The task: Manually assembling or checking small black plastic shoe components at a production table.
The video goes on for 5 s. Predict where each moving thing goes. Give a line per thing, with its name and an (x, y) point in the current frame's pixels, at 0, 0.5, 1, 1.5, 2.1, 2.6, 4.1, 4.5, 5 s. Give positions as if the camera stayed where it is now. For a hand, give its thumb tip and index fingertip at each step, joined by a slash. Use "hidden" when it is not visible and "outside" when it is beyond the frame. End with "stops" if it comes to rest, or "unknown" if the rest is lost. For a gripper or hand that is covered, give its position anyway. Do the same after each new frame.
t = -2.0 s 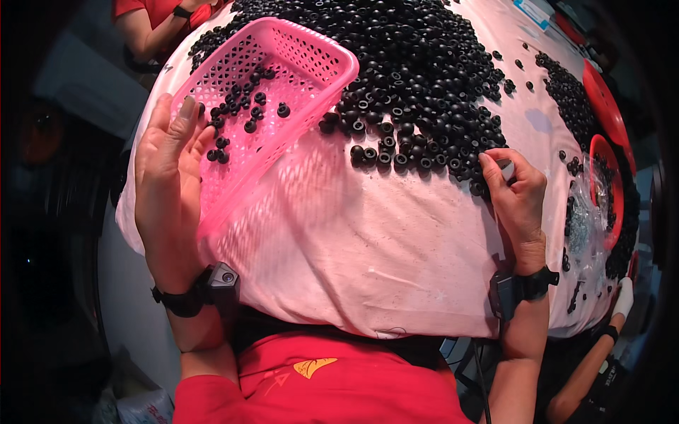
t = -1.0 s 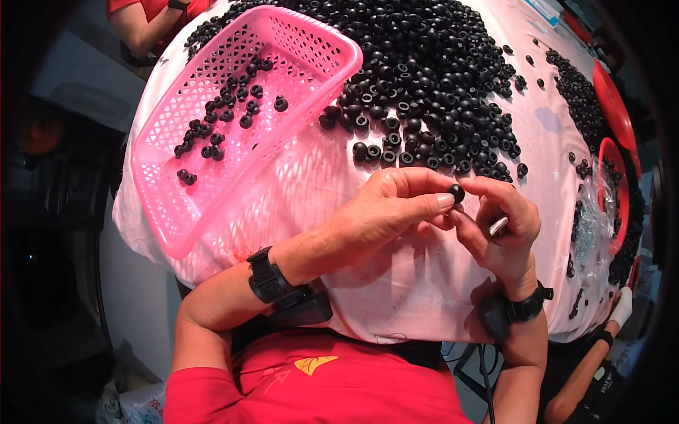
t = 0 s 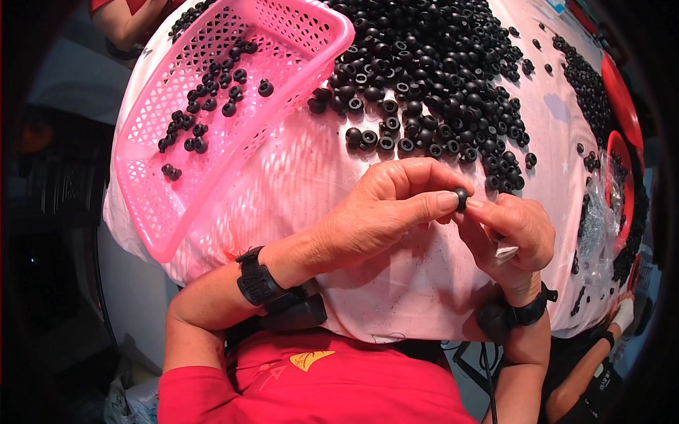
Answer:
small metal trimming knife: (506, 253) (487, 209) (481, 207) (479, 206) (478, 209) (476, 216) (497, 214) (481, 207) (477, 208)
left hand: (456, 197)/(470, 188) (450, 195)/(465, 190) (450, 199)/(467, 191) (449, 202)/(464, 194) (448, 205)/(463, 201) (446, 203)/(461, 199) (441, 199)/(459, 186) (443, 201)/(459, 191) (444, 202)/(460, 192)
right hand: (462, 218)/(473, 206) (444, 227)/(473, 212) (439, 228)/(469, 210) (440, 230)/(469, 210) (438, 232)/(468, 212) (435, 235)/(465, 217) (447, 222)/(473, 207) (440, 227)/(470, 213) (437, 228)/(466, 212)

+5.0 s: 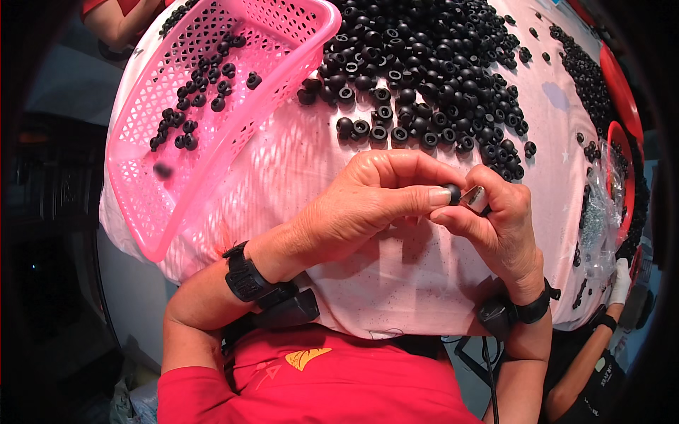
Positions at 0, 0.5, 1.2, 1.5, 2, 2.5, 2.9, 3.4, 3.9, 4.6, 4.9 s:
small metal trimming knife: (475, 198) (473, 200) (476, 199) (474, 200) (506, 214) (514, 196) (508, 209) (500, 217) (511, 212) (510, 202) (514, 203)
left hand: (440, 193)/(456, 182) (442, 196)/(456, 184) (443, 196)/(458, 186) (442, 196)/(456, 187) (446, 187)/(451, 178) (439, 184)/(450, 188) (439, 180)/(456, 188) (451, 193)/(471, 185) (446, 192)/(464, 190) (449, 183)/(467, 203) (455, 191)/(463, 210)
right hand: (434, 220)/(464, 203) (433, 224)/(458, 204) (434, 226)/(461, 201) (433, 225)/(459, 203) (449, 211)/(467, 179) (466, 190)/(465, 183) (456, 211)/(459, 176) (455, 209)/(458, 182) (456, 211)/(461, 185) (452, 211)/(459, 185) (466, 207)/(465, 191)

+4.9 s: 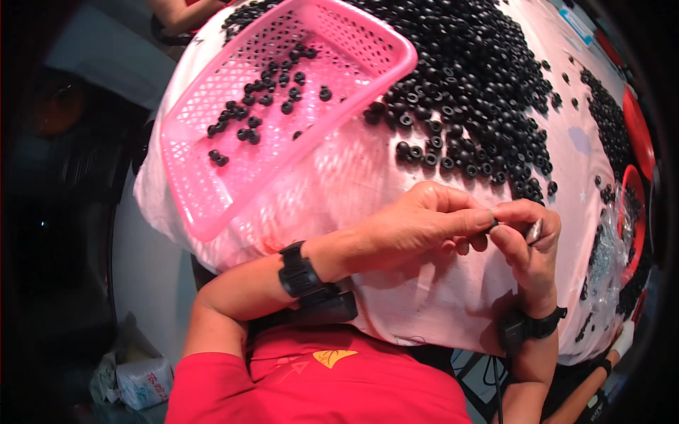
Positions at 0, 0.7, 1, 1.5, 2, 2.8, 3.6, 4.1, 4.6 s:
small metal trimming knife: (534, 231) (543, 212) (537, 212) (530, 215) (529, 225) (528, 242) (527, 243) (522, 231) (538, 211)
black plastic dome cap: hidden hidden hidden (464, 147) (490, 195) (489, 210) (490, 212) (472, 221) (470, 222)
left hand: (488, 215)/(492, 233) (242, 43)/(320, 37) (460, 171)/(462, 152) (459, 160)/(461, 140) (488, 194)/(489, 188) (486, 206)/(496, 203) (484, 213)/(494, 206) (469, 221)/(474, 213) (466, 221)/(473, 214)
right hand: (494, 231)/(494, 218) (519, 188)/(517, 181) (515, 189)/(516, 181) (507, 194)/(510, 186) (489, 211)/(502, 189) (488, 226)/(497, 200) (484, 226)/(497, 197) (489, 221)/(491, 204) (507, 190)/(508, 186)

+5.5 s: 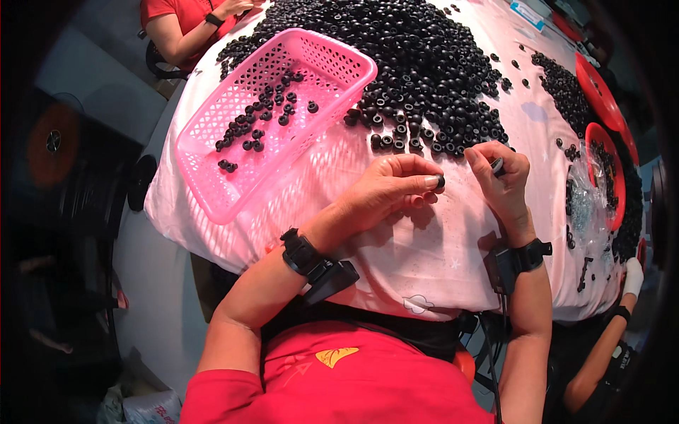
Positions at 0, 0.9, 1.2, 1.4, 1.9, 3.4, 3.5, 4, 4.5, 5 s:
small metal trimming knife: (498, 166) (500, 163) (496, 166) (493, 169) (484, 170) (467, 187) (467, 187) (493, 193) (495, 202) (497, 202)
black plastic dome cap: (438, 182) (440, 187) (441, 185) (439, 185) (436, 185) (447, 185) (446, 184) (457, 177) stops
left hand: (432, 179)/(441, 174) (435, 185)/(442, 182) (437, 184)/(443, 180) (434, 184)/(442, 178) (429, 182)/(438, 178) (436, 182)/(448, 176) (436, 181)/(448, 175) (447, 172)/(459, 170) stops
right hand: (469, 154)/(471, 157) (471, 152)/(472, 155) (469, 154)/(470, 157) (466, 159)/(468, 160) (459, 161)/(463, 163) (434, 204)/(459, 194) (434, 205)/(458, 195) (451, 196)/(460, 166) (456, 188)/(461, 170) (454, 189)/(465, 175)

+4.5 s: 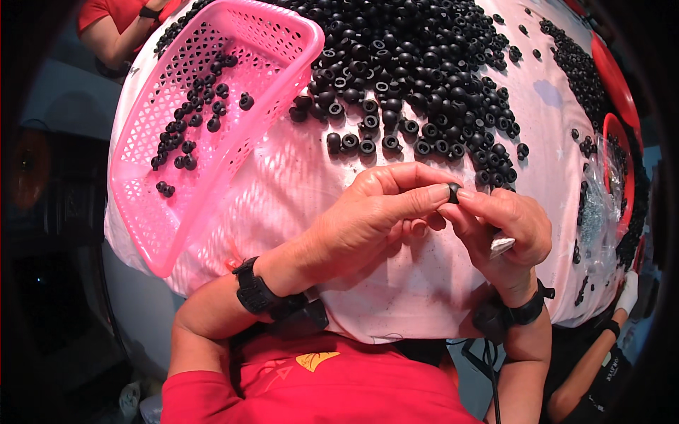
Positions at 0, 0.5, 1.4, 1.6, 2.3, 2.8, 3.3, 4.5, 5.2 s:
small metal trimming knife: (502, 245) (504, 246) (480, 204) (477, 205) (471, 207) (488, 206) (508, 220) (473, 204) (471, 206)
left hand: (437, 188)/(453, 186) (440, 192)/(460, 186) (438, 197)/(459, 190) (438, 197)/(457, 191) (440, 200)/(457, 194) (437, 198)/(454, 194) (437, 186)/(457, 189) (433, 203)/(454, 191) (437, 202)/(453, 191)
right hand: (449, 212)/(460, 196) (447, 214)/(465, 204) (431, 229)/(466, 208) (429, 230)/(465, 209) (429, 232)/(457, 212) (436, 225)/(467, 206) (451, 216)/(463, 186) (428, 231)/(462, 207) (428, 233)/(455, 209)

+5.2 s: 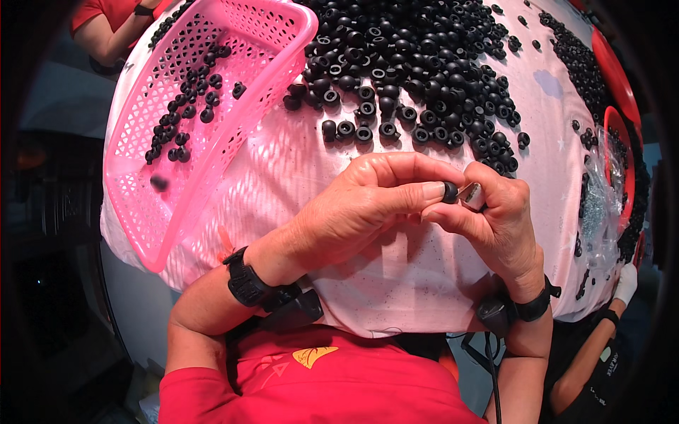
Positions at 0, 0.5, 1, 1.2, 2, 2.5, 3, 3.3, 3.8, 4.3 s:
small metal trimming knife: (472, 195) (470, 199) (474, 195) (473, 195) (473, 194) (475, 197) (515, 191) (509, 202) (498, 215) (513, 204)
left hand: (437, 190)/(453, 180) (435, 192)/(453, 180) (437, 191)/(457, 179) (435, 190)/(455, 178) (435, 187)/(456, 178) (436, 183)/(455, 175) (439, 181)/(453, 185) (430, 172)/(448, 186) (445, 187)/(464, 190) (436, 178)/(456, 183)
right hand: (427, 223)/(455, 199) (427, 225)/(449, 199) (427, 223)/(459, 201) (426, 223)/(458, 199) (426, 219)/(461, 200) (430, 216)/(457, 196) (462, 190)/(461, 185) (456, 202)/(458, 172) (452, 208)/(455, 182) (457, 207)/(461, 176)

